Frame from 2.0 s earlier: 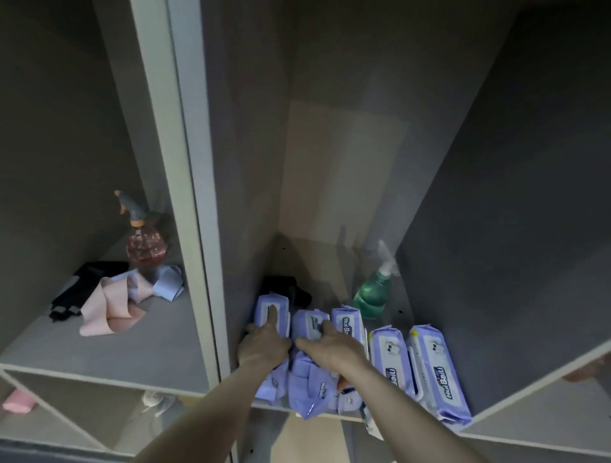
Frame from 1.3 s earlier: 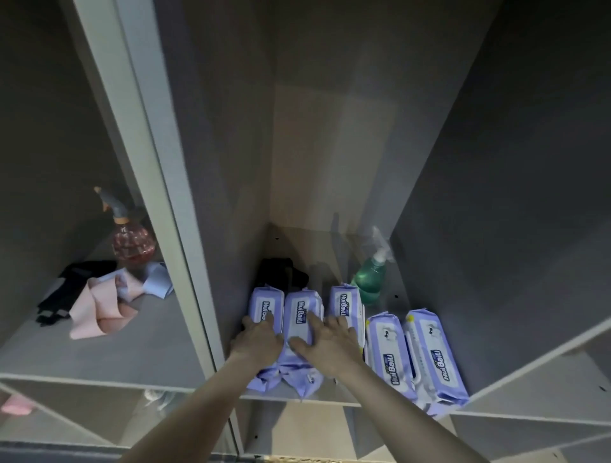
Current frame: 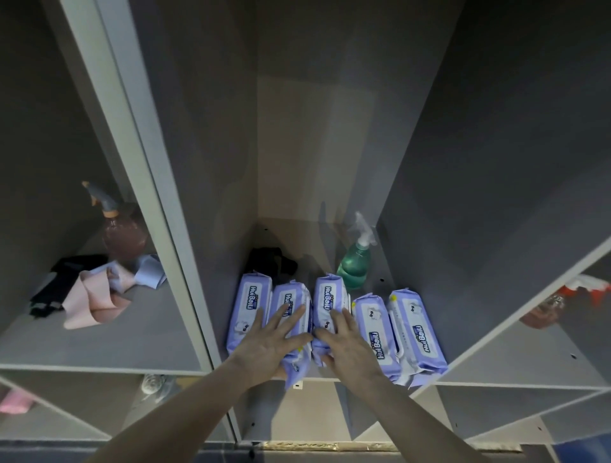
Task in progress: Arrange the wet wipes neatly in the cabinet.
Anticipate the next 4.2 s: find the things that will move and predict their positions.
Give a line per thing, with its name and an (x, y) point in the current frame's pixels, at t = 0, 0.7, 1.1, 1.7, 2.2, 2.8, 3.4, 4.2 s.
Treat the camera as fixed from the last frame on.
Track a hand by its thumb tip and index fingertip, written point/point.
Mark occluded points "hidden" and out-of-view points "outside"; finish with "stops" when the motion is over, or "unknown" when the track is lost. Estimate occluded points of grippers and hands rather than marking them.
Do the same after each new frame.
purple wet wipes pack: (287, 323) (288, 318) (288, 313) (288, 314) (288, 312) (286, 310) (297, 318) (294, 328)
purple wet wipes pack: (330, 313) (333, 315) (333, 316) (333, 320) (332, 318) (336, 318) (334, 316) (333, 329)
left hand: (271, 395)/(298, 342) (278, 372)/(293, 345) (300, 338)/(307, 320) (294, 341)/(300, 324) (291, 343)/(286, 346) (301, 339)/(308, 317) (307, 356)/(297, 303) (299, 364)/(283, 325)
right hand: (325, 356)/(316, 335) (337, 344)/(326, 333) (339, 383)/(329, 357) (337, 381)/(335, 363) (326, 364)/(322, 349) (325, 344)/(328, 324) (292, 351)/(309, 309) (357, 379)/(376, 334)

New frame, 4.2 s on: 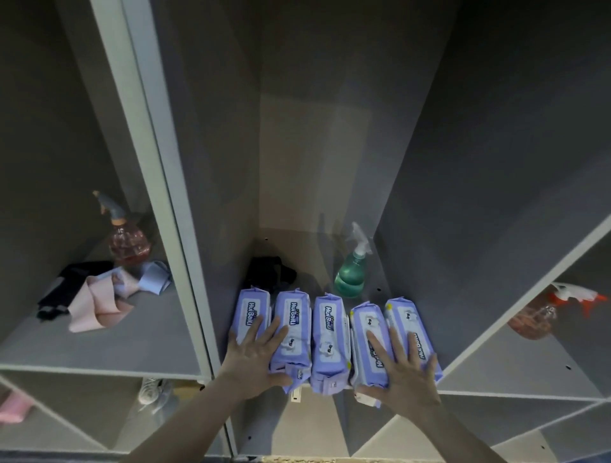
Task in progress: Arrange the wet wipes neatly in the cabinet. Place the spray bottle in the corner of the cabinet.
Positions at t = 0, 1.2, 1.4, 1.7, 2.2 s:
left hand: (296, 367)/(281, 330) (292, 349)/(283, 307) (314, 355)/(314, 326) (396, 385)/(406, 349) (581, 399)/(576, 362)
right hand: (353, 384)/(372, 341) (355, 364)/(361, 312) (383, 380)/(392, 322) (435, 368)/(445, 329) outside

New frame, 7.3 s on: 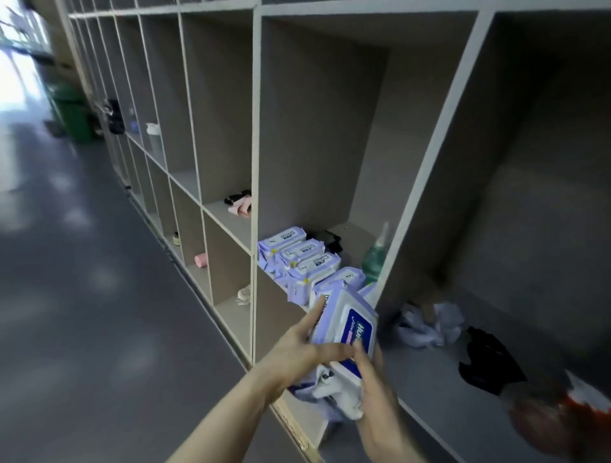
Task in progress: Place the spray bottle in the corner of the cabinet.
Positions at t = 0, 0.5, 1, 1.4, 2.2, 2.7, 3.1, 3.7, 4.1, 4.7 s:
purple wet wipes pack: (342, 344) (316, 266) (361, 272) (367, 275) stops
green spray bottle: (375, 259) (375, 259) (375, 259) (375, 259) (375, 259) (370, 260) (362, 247) (330, 258) (324, 285) (420, 372)
left hand: (353, 355)/(326, 294) (323, 268)/(315, 241) (360, 260)/(360, 248) (359, 280)/(366, 274) (334, 233)/(342, 221) (352, 235)/(355, 225) (358, 243)/(361, 231) (338, 256)/(339, 241) (324, 273)/(337, 262) (432, 386)/(435, 356)

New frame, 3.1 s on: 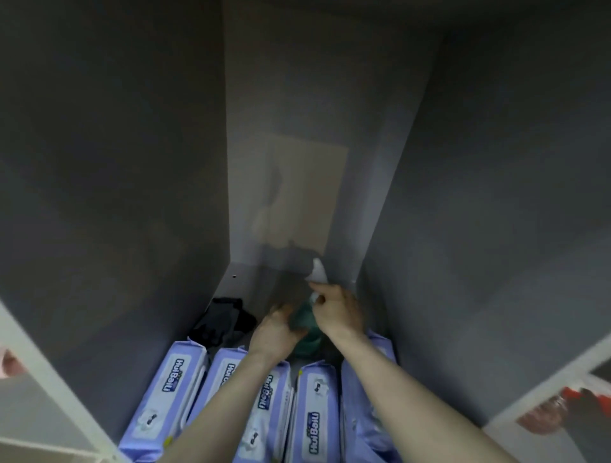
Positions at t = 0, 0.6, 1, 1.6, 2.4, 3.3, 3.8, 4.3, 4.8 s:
green spray bottle: (307, 325) (308, 411) outside outside (475, 437) (481, 439) (491, 443) (528, 420) (535, 419)
pink spray bottle with red and white trigger: (547, 415) (547, 415) (547, 415) (547, 415) (540, 408) (542, 433) (543, 433) (565, 429) (575, 434)
left hand: (307, 329)/(295, 301) (337, 416)/(308, 371) outside outside outside/(485, 409) (513, 416)/(500, 367) (530, 416)/(516, 425) (581, 394)/(552, 396) (590, 393)/(555, 388)
right hand: (321, 295)/(307, 277) (315, 382)/(336, 312) outside outside (575, 398)/(563, 364) (594, 406)/(580, 417) (578, 409)/(585, 421) (608, 401)/(607, 405) outside

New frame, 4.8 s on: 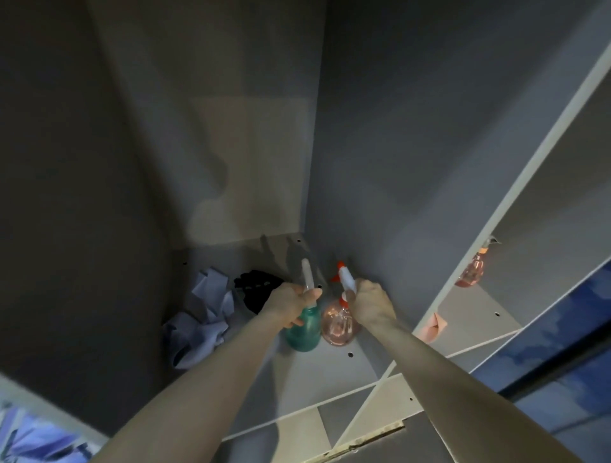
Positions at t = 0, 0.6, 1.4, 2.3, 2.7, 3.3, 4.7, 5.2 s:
green spray bottle: (304, 324) (301, 318) (294, 297) (298, 291) stops
pink spray bottle with red and white trigger: (339, 322) (335, 316) (325, 294) (331, 290) stops
pink spray bottle with grey and orange trigger: (472, 270) (472, 270) (472, 270) (472, 270) (472, 270) (472, 270) (510, 324) (493, 407)
left hand: (320, 287)/(310, 292) (314, 280)/(310, 287) (307, 261)/(300, 269) (409, 320)/(407, 301) (520, 345)/(520, 323) (477, 287)/(463, 273) (533, 332)/(491, 307) (490, 390)/(446, 375)
right hand: (349, 289)/(353, 292) (344, 285)/(346, 290) (338, 264)/(335, 267) (409, 314)/(401, 288) (529, 344)/(516, 314) (492, 286)/(482, 269) (514, 297)/(518, 297) (482, 385)/(457, 365)

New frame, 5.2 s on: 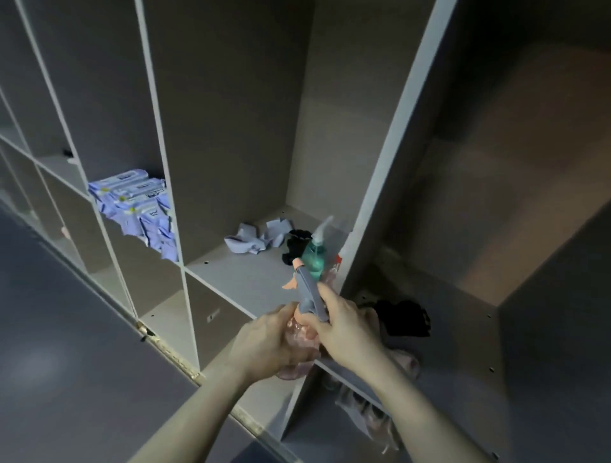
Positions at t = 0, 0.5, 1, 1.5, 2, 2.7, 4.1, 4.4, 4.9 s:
pink spray bottle with grey and orange trigger: (301, 342) (248, 275) (297, 278) (301, 274) (254, 241) hidden hidden hidden hidden
pink spray bottle with grey and orange trigger: hidden hidden hidden hidden hidden (2, 83) (79, 109) (95, 117) (81, 110)
left hand: (320, 351)/(305, 318) (254, 286)/(258, 251) (274, 256)/(283, 237) (268, 251)/(279, 236) (221, 198)/(226, 188) (32, 153)/(41, 150) (47, 103)/(56, 98) (64, 104)/(74, 101) (71, 111)/(84, 108)
right hand: (300, 311)/(298, 288) (249, 257)/(259, 253) (309, 264)/(319, 268) (319, 263)/(332, 270) (217, 200)/(228, 191) (26, 145)/(44, 152) (85, 101)/(97, 100) (104, 111)/(118, 109) (106, 112)/(114, 117)

